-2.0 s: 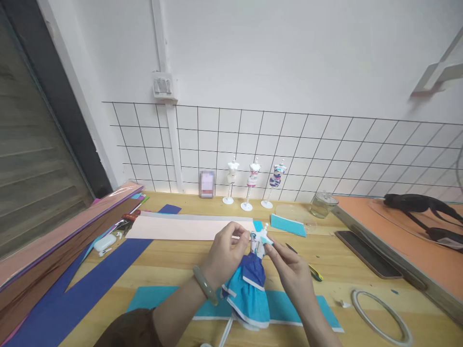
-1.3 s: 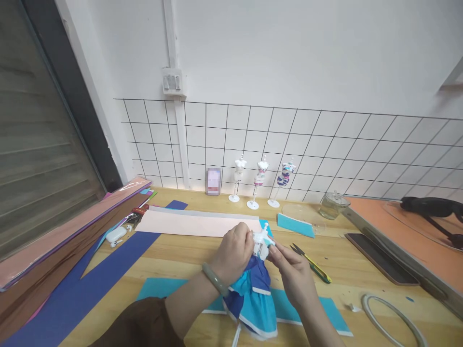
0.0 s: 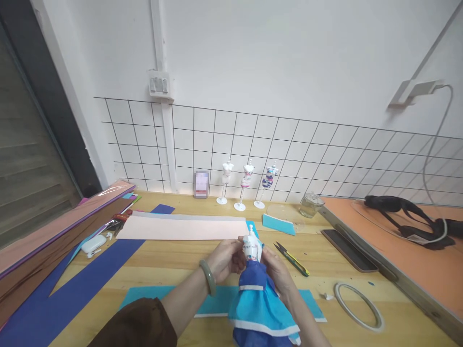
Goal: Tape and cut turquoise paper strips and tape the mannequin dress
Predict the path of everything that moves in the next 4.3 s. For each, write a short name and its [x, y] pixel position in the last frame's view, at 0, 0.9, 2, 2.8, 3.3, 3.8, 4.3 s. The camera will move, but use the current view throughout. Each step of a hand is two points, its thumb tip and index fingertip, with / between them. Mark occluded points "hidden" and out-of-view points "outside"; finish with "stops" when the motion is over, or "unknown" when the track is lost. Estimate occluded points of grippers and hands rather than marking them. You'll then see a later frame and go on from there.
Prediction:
mini mannequin in blue and turquoise paper dress: [255, 282] [244, 275] [226, 257] [233, 277] [239, 281] [233, 279] [235, 276]
thin turquoise paper sliver: hidden [258, 240] [262, 252] [259, 247] [254, 245] [252, 247] [267, 238]
left hand: [247, 240]/[251, 252] [258, 250]/[253, 241] [246, 236]/[245, 229] [251, 254]/[251, 240] [256, 254]/[244, 245] [245, 244]/[233, 239] [249, 245]/[240, 236]
right hand: [261, 245]/[252, 245] [262, 246]/[256, 233] [273, 252]/[270, 243] [261, 251]/[259, 256] [259, 250]/[258, 257] [261, 256]/[263, 269] [273, 242]/[266, 250]

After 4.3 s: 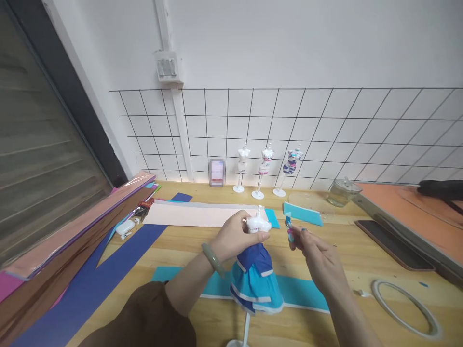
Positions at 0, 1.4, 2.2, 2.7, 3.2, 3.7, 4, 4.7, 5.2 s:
mini mannequin in blue and turquoise paper dress: [254, 265] [237, 220] [237, 213] [240, 219] [243, 217] [248, 219] [256, 217] [258, 216] [255, 213]
thin turquoise paper sliver: [289, 227] hidden [332, 231] [334, 232] [336, 233] [334, 234] [330, 229] [348, 223] [354, 236]
left hand: [269, 235]/[258, 225] [234, 197]/[227, 187] [232, 196]/[221, 184] [238, 200]/[227, 190] [238, 201]/[229, 190] [249, 203]/[236, 183] [258, 202]/[249, 191] [259, 202]/[249, 191] [255, 200]/[244, 189]

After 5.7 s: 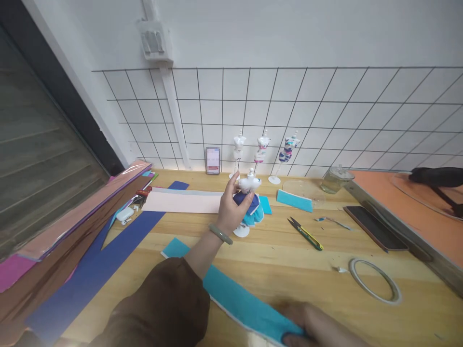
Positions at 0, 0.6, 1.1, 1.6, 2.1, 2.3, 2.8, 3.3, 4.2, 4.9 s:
long turquoise paper strip with white edge: [228, 294] [237, 259] stops
left hand: [253, 195]/[239, 173] [253, 197]/[243, 176] [237, 191]/[224, 171] [293, 235]/[301, 226] [283, 226]/[291, 231] [281, 222]/[291, 230] [295, 231]/[295, 247] [293, 242]/[293, 247] [297, 252]/[296, 246] [301, 261]/[300, 257]
right hand: [287, 340]/[279, 344] [292, 254]/[282, 243] [319, 241]/[310, 229] [293, 227]/[283, 221] [293, 235]/[288, 223] [297, 236]/[291, 226] [299, 235]/[292, 239] [321, 221]/[322, 227] [326, 216]/[323, 213] [333, 221]/[329, 218]

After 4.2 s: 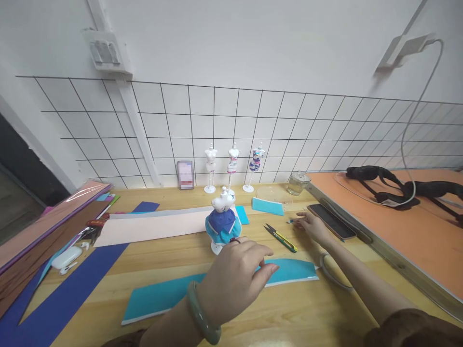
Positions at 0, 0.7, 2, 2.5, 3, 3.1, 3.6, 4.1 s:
long turquoise paper strip with white edge: [217, 284] [217, 284] [224, 287] [290, 320] [291, 315] [287, 312] [282, 302] [278, 303]
left hand: [276, 268]/[274, 260] [281, 278]/[280, 272] [274, 265]/[266, 267] [278, 329]/[276, 288] outside/[274, 320] [277, 345]/[273, 317] [269, 339]/[266, 314] [255, 340]/[257, 315]
right hand: [296, 218]/[293, 216] [302, 222]/[299, 219] [296, 266]/[291, 263] [369, 292]/[355, 284] [366, 276]/[356, 266] [365, 273]/[353, 263] [367, 273]/[356, 261] [361, 282]/[351, 270]

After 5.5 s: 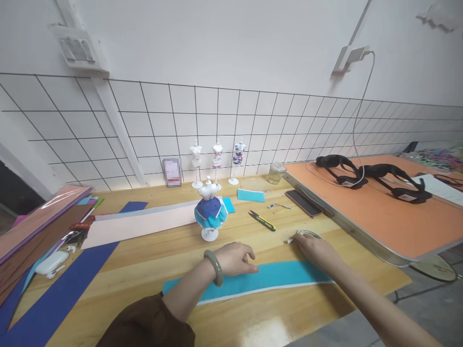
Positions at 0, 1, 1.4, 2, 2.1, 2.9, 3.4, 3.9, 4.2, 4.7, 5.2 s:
mini mannequin in blue and turquoise paper dress: [210, 211] [210, 211] [210, 211] [210, 211] [210, 211] [210, 211] [210, 211] [212, 209] [215, 220] [220, 228] [219, 223]
roll of white double-sided tape: [310, 239] [295, 217] [294, 220] [272, 214] [275, 213] [284, 235] [318, 244] [215, 206] [212, 197] [221, 193] [225, 194]
left hand: [260, 273]/[256, 263] [272, 252]/[268, 239] [270, 259]/[266, 258] [254, 245]/[253, 241] [250, 242]/[250, 240] [252, 249]/[253, 251] [235, 230]/[233, 237] [216, 203]/[203, 181] [210, 197]/[205, 186] [217, 203]/[212, 192] [217, 204]/[213, 193]
right hand: [301, 241]/[296, 239] [291, 233]/[283, 227] [286, 236]/[282, 221] [275, 227]/[275, 220] [273, 226]/[277, 220] [268, 235]/[279, 228] [289, 222]/[305, 226] [230, 206]/[236, 203] [224, 200]/[236, 197] [230, 194]/[243, 191] [228, 195]/[238, 187]

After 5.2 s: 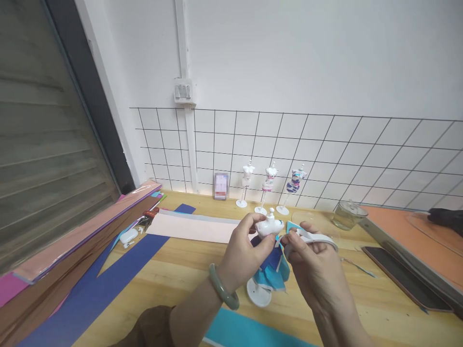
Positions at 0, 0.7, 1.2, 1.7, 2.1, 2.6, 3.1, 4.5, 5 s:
roll of white double-sided tape: [317, 240] [318, 242] [318, 243] [320, 243] [316, 243] [321, 243] [329, 247] [324, 246] [323, 245]
left hand: [274, 236]/[269, 221] [277, 237]/[273, 222] [276, 239]/[275, 225] [280, 240]/[276, 223] [275, 240]/[273, 220] [269, 231]/[265, 216] [277, 237]/[272, 222] [263, 228]/[262, 225] [265, 230]/[277, 230]

